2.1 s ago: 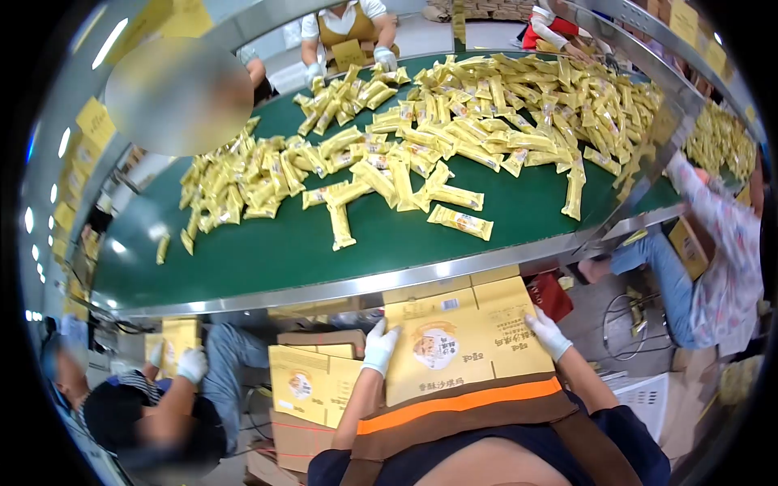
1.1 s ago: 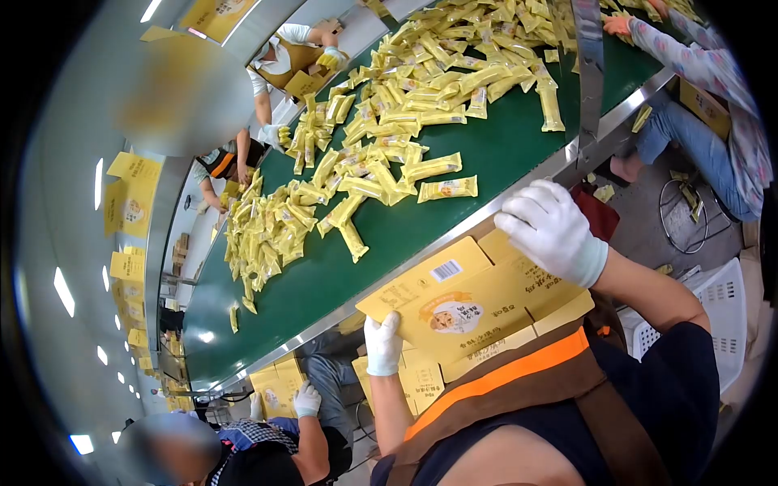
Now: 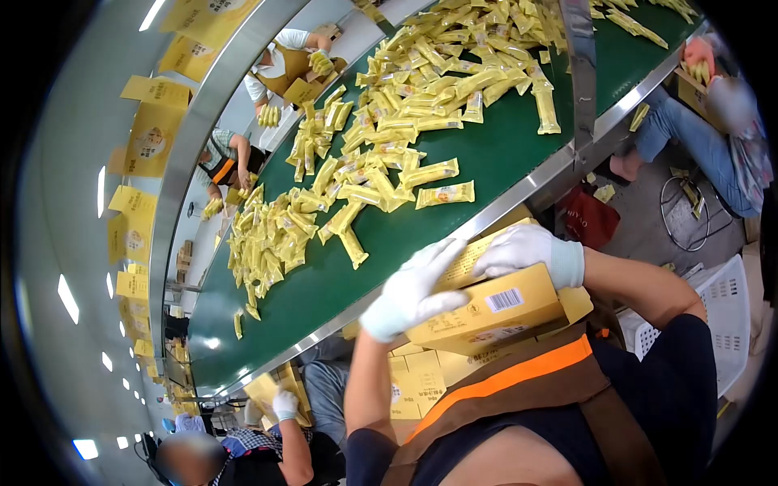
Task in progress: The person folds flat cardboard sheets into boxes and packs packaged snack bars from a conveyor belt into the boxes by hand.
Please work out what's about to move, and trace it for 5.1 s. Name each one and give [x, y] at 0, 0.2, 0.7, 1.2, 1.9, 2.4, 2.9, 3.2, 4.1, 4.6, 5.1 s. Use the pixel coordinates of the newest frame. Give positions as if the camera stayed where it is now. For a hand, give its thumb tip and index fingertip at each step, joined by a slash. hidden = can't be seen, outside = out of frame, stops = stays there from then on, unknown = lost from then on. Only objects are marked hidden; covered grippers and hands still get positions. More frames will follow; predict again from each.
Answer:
yellow cardboard box: [484, 298] [481, 293] [487, 279] [470, 298] [478, 296] stops
bunch of yellow snack bars: hidden hidden hidden hidden hidden [386, 219] [401, 177] [446, 191] [409, 239] [421, 178] [409, 203]
bunch of yellow snack bars: hidden hidden hidden hidden hidden hidden [432, 130] [469, 154] [479, 129] [495, 144] [432, 163]
left hand: [463, 302]/[455, 249] [434, 289]/[427, 254] [445, 309]/[435, 295] [451, 321]/[435, 288] [328, 245]/[317, 245] [399, 227]/[367, 207] [399, 203]/[385, 181] [431, 209]/[431, 183] [405, 255]/[397, 231] [425, 196]/[411, 174] [418, 223]/[394, 205]
right hand: [491, 273]/[479, 266] [545, 217]/[530, 207] [487, 311]/[481, 291] [485, 309]/[476, 284] [500, 45]/[524, 42] [456, 126]/[456, 108] [421, 128]/[424, 133] [465, 140]/[472, 133] [470, 142]/[470, 121] [488, 164]/[498, 134] [414, 175]/[437, 146]

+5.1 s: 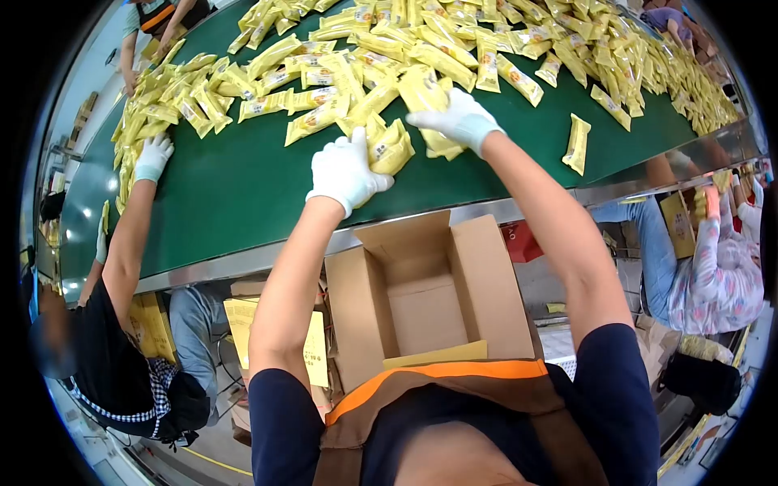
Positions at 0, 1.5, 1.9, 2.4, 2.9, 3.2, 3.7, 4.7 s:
bunch of yellow snack bars: [383, 148] [367, 209] [438, 277] [429, 275] [421, 273] stops
bunch of yellow snack bars: [432, 112] [410, 330] [417, 360] [428, 328] stops
bunch of yellow snack bars: hidden hidden hidden hidden [360, 103] [384, 141] [472, 184] [396, 196]
bunch of yellow snack bars: hidden hidden hidden hidden [435, 75] [451, 131] [471, 111] [485, 108]
left hand: [386, 182]/[361, 140] [383, 286]/[370, 177] [425, 304]/[448, 255] [425, 275]/[436, 259] [379, 120]/[366, 87] [381, 175]/[388, 153] [453, 201]/[476, 158] [376, 213]/[391, 170]
right hand: [416, 120]/[453, 98] [429, 331]/[402, 303] [421, 360]/[402, 338] [448, 313]/[426, 309] [419, 83]/[416, 49] [457, 144]/[447, 106] [479, 120]/[484, 99] [481, 125]/[499, 105]

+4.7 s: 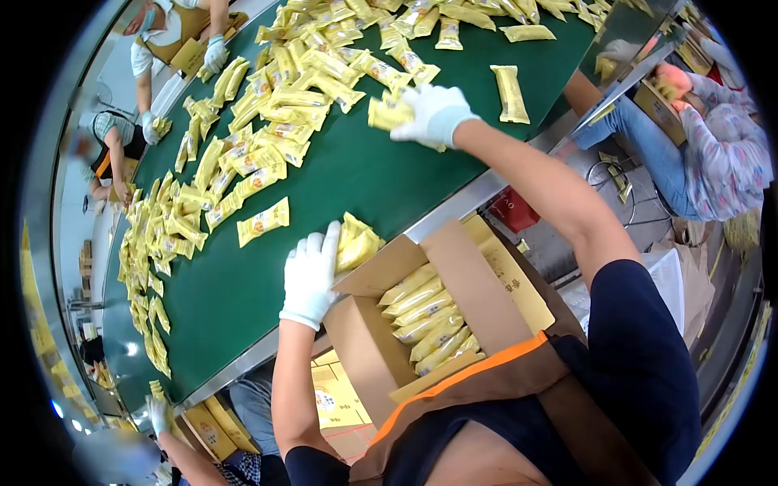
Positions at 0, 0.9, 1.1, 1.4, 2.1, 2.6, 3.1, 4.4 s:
bunch of yellow snack bars: [353, 243] [280, 226] [280, 227] [292, 229] [303, 266] [310, 211] [311, 211] [441, 289]
bunch of yellow snack bars: [395, 115] [410, 55] [406, 76] [397, 111] [290, 136] [429, 152] [410, 164] [439, 370]
left hand: [343, 266]/[335, 223] [288, 250]/[260, 217] [293, 247]/[260, 212] [300, 255]/[264, 215] [309, 297]/[275, 251] [322, 236]/[280, 196] [327, 236]/[283, 205] [432, 319]/[429, 260]
right hand: [397, 136]/[409, 104] [373, 49]/[393, 53] [376, 90]/[394, 61] [391, 144]/[379, 96] [260, 158]/[268, 157] [443, 183]/[422, 134] [430, 194]/[406, 148] [470, 380]/[439, 379]

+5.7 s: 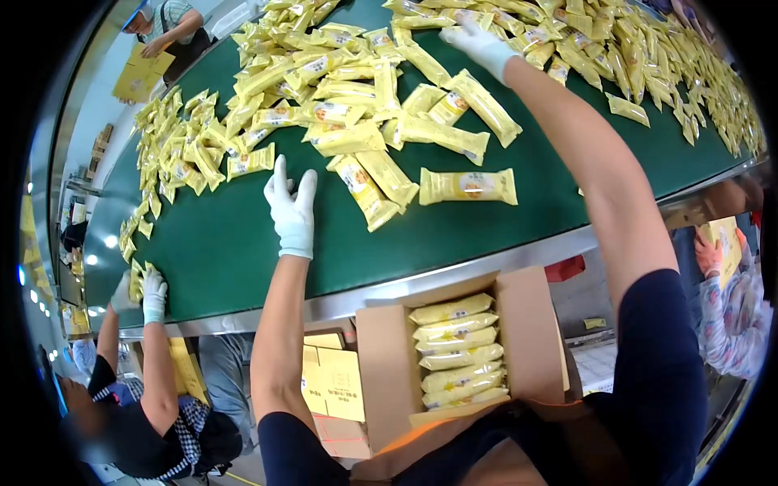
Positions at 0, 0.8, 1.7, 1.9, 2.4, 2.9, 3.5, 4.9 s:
yellow cardboard box: [457, 350] [457, 350] [457, 350] [457, 350] [457, 350] [457, 350] [433, 359] hidden
bunch of yellow snack bars: [372, 186] [331, 219] [283, 222] [283, 227] [305, 235] [313, 247] [445, 324] hidden
bunch of yellow snack bars: [468, 186] [505, 195] [529, 186] [521, 98] [529, 176] [516, 269] [435, 419] hidden
left hand: [313, 173]/[287, 156] [367, 251]/[359, 215] [288, 246]/[268, 217] [281, 234]/[269, 221] [315, 258]/[283, 225] [332, 278]/[301, 241] [438, 354]/[443, 311] [427, 343]/[416, 313]
right hand: [431, 42]/[443, 24] [519, 219]/[521, 190] [532, 201]/[540, 170] [515, 88]/[510, 97] [524, 191]/[537, 142] [527, 296]/[507, 240] [489, 408]/[471, 390] unknown

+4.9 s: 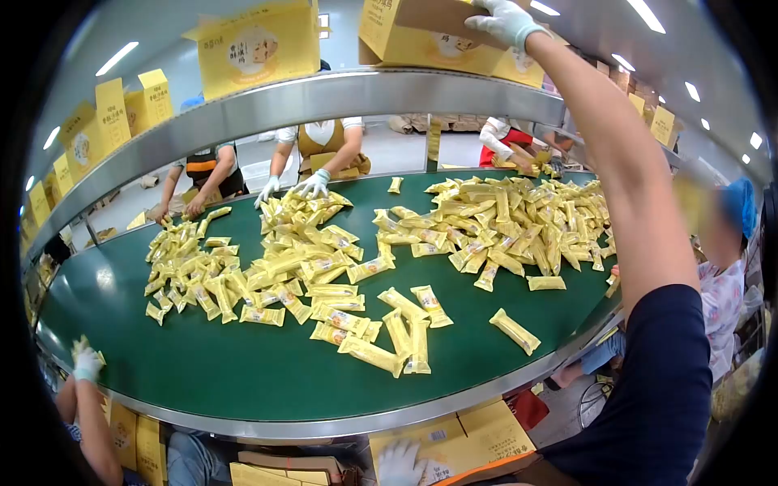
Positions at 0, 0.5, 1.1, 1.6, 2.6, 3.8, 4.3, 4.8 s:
yellow cardboard box: [438, 30] [401, 41] [384, 36] [392, 27] [392, 27] hidden hidden hidden
yellow cardboard box: [456, 447] [458, 442] [459, 437] [457, 452] [482, 439] [509, 427] [515, 448] [492, 450]
left hand: [428, 464]/[416, 443] [431, 467]/[422, 451] [429, 461]/[419, 443] [397, 465]/[379, 449] [419, 478]/[404, 465] [446, 449]/[432, 410] [532, 454]/[541, 436] [475, 420]/[467, 396]
right hand: [466, 21]/[470, 7] [408, 36]/[404, 10] [414, 52]/[429, 48] [502, 427]/[501, 406] [567, 415]/[586, 376] [556, 407]/[556, 406] [561, 419]/[562, 403] [547, 415]/[538, 413]

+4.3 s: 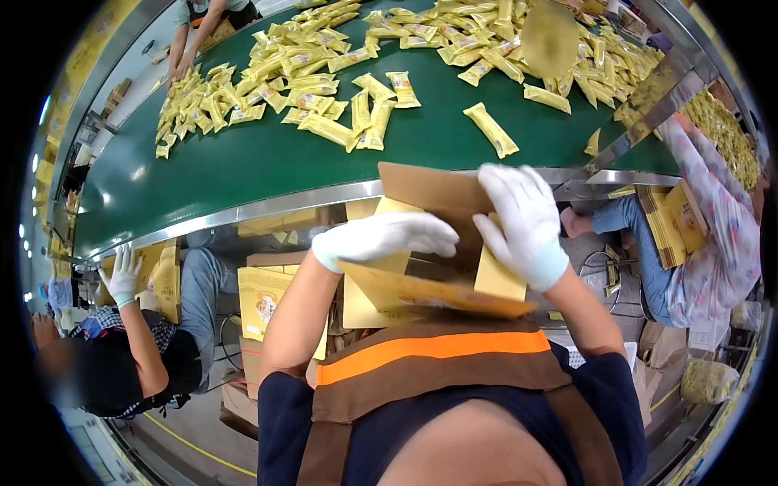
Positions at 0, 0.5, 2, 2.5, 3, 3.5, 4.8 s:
bunch of yellow snack bars: hidden hidden hidden hidden hidden [479, 134] [490, 148]
left hand: [416, 247]/[451, 236] [386, 193]/[396, 170] [317, 148]/[300, 134] [304, 129]/[289, 119] [328, 130]/[308, 114] [332, 134]/[322, 116] [355, 133]/[331, 118]
right hand: [482, 225]/[477, 195] [501, 233]/[494, 228] [533, 48]/[531, 53] [502, 53]/[502, 54] [488, 38]/[500, 34] [464, 69]/[466, 62] [495, 162]/[496, 133]

